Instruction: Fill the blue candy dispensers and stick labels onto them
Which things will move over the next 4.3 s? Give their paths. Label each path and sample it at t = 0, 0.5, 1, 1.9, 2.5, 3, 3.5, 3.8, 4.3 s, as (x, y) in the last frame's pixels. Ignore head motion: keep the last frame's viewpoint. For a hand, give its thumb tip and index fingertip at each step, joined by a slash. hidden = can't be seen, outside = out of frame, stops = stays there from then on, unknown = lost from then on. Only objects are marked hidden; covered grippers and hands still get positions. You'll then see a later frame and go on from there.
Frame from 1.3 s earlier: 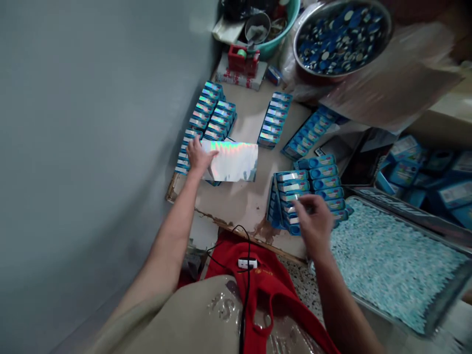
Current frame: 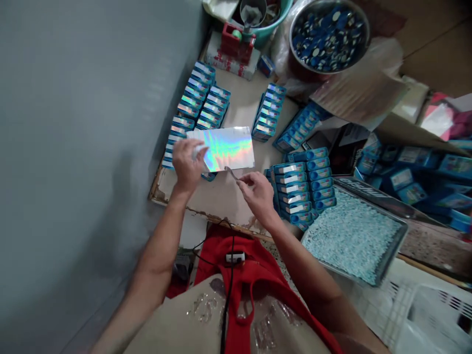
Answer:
holographic label sheet: (225, 148) (220, 148) (220, 148) (220, 148) (220, 148) (220, 148) (220, 148) (216, 150) (220, 164)
box of blue candy dispensers: (293, 191) (293, 191) (293, 191) (293, 191) (287, 191) (250, 159) (195, 74) stops
holographic label strip: (232, 175) (276, 215) (299, 221) (297, 212) hidden hidden hidden hidden hidden
left hand: (208, 146)/(202, 142) (272, 213)/(266, 213) (298, 223)/(291, 216) (284, 207)/(276, 205) (300, 189)/(273, 169) (261, 152)/(244, 132) (204, 54)/(201, 56) (190, 90)/(187, 90) (201, 155)/(197, 151)
right hand: (238, 181)/(238, 184) (286, 217)/(284, 221) (310, 218)/(308, 221) (312, 211)/(315, 211) (292, 214)/(294, 200) (255, 185)/(259, 171) (246, 170)/(252, 165) (241, 152)/(246, 148) (245, 162)/(248, 158)

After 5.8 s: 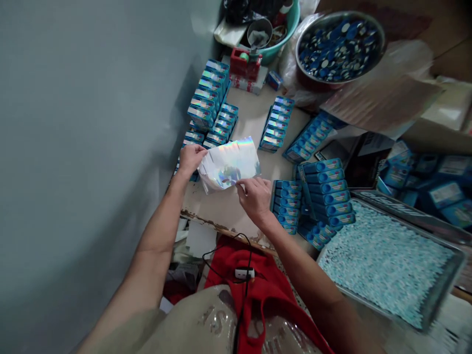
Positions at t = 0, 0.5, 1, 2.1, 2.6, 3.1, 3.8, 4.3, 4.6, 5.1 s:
holographic label strip: hidden (274, 190) (331, 186) (322, 161) stops
holographic label strip: hidden hidden (341, 210) hidden (352, 176) (333, 175) (324, 173) stops
left hand: (206, 152)/(207, 153) (264, 187)/(259, 171) (320, 182)/(307, 184) (312, 160)/(307, 167) (350, 174)/(331, 174) (326, 174)/(316, 181) (315, 173)/(309, 180) (216, 159)/(209, 149) (209, 152)/(211, 152) (208, 153)/(208, 153)
right hand: (238, 184)/(237, 187) (280, 194)/(279, 197) (339, 182)/(334, 187) unknown

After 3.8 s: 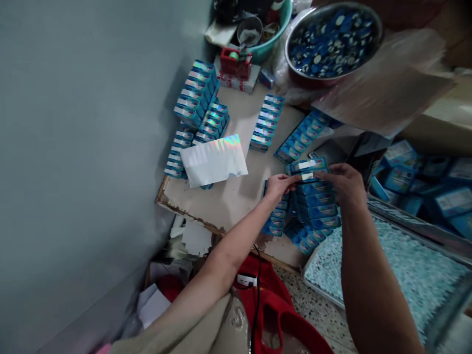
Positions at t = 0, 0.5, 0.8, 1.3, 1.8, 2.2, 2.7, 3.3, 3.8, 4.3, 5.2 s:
holographic label sheet: (215, 160) (214, 162) (209, 166) (209, 160) (203, 153) (203, 153) (203, 153) (203, 153) (203, 153) (203, 153) (204, 157)
holographic label strip: hidden hidden hidden hidden (215, 178) (255, 197) (313, 188) (310, 183) (317, 184) (317, 184) hidden
holographic label strip: hidden hidden hidden hidden hidden (257, 219) (320, 206) (325, 203) (329, 200) (314, 202) hidden
left hand: (301, 175)/(294, 183) (204, 159)/(197, 149) (197, 151)/(199, 152) (195, 153)/(195, 153) (201, 154)/(207, 160) (252, 195)/(245, 194) (312, 187)/(301, 186) (308, 183)/(292, 181) (327, 206)/(314, 200) (310, 201)/(302, 206) (221, 154)/(216, 147)
right hand: (316, 170)/(330, 171) (234, 170)/(233, 165) (207, 153)/(202, 145) (205, 168)/(203, 162) (218, 181)/(222, 185) (261, 200)/(261, 204) (325, 183)/(324, 187) (321, 181)/(332, 181) (333, 174)/(339, 181) (326, 195)/(338, 193) unknown

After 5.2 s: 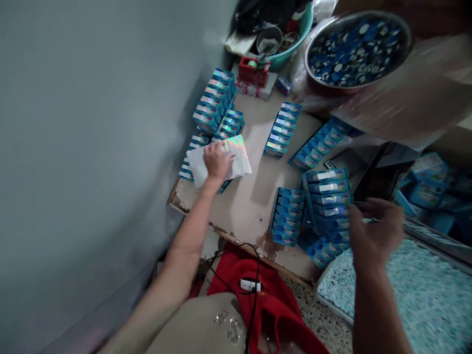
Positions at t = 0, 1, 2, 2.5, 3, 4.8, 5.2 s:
holographic label sheet: (219, 160) (215, 172) (214, 156) (214, 156) (214, 156) (214, 156) (213, 159)
holographic label strip: hidden hidden (320, 223) (336, 221) (339, 217) hidden hidden
left hand: (237, 158)/(232, 151) (214, 155)/(216, 155) (313, 220)/(303, 219) (338, 223)/(323, 222) (328, 213)/(314, 215) (295, 210)/(291, 210) (214, 153)/(206, 138)

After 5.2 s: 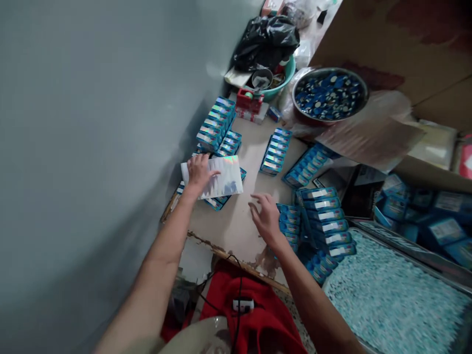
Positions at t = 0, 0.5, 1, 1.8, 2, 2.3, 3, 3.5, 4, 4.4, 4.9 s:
holographic label sheet: (215, 177) (214, 187) (214, 187) (214, 191) (213, 190) (212, 190) (209, 175) stops
holographic label strip: hidden hidden hidden hidden hidden hidden (259, 212) (285, 211) (286, 206) stops
left hand: (217, 171)/(210, 157) (219, 168)/(220, 169) (217, 168)/(217, 171) (221, 172)/(220, 175) (222, 172)/(222, 175) (220, 172)/(220, 175) (258, 210)/(254, 208) (282, 208)/(279, 209) (285, 204)/(281, 204) stops
right hand: (254, 203)/(251, 197) (227, 168)/(223, 161) (229, 184)/(224, 177) (231, 185)/(227, 176) (231, 180)/(229, 170) (230, 183)/(230, 183) (261, 218)/(266, 222) (296, 215)/(295, 215) (298, 209)/(298, 209) stops

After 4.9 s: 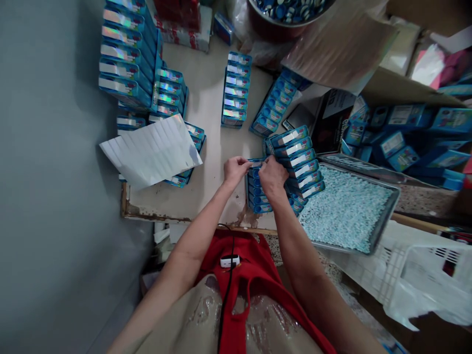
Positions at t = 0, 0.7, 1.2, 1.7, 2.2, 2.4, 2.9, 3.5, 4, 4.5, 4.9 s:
holographic label sheet: (151, 151) (151, 151) (151, 151) (151, 151) (151, 151) (151, 151) (151, 151) (151, 151) (151, 151) (159, 164) (163, 168)
holographic label strip: hidden (275, 181) (269, 186) (258, 173) (257, 173) (257, 172) (258, 172) (258, 173) hidden hidden hidden
left hand: (252, 162)/(250, 165) (250, 161)/(245, 161) (265, 182)/(259, 182) (251, 172)/(249, 175) (249, 172)/(248, 175) (252, 171)/(250, 174) (251, 164)/(249, 164) (253, 175)/(253, 172) (225, 170)/(222, 165) (169, 134)/(170, 133) (171, 136)/(171, 142)
right hand: (267, 164)/(266, 164) (287, 173)/(278, 176) (277, 179)/(273, 180) (269, 172)/(274, 172) (268, 171)/(269, 171) (266, 171)/(268, 170) (269, 178)/(264, 162) (272, 186)/(265, 172) (262, 183)/(257, 176) (188, 141)/(178, 125) (187, 144)/(179, 136)

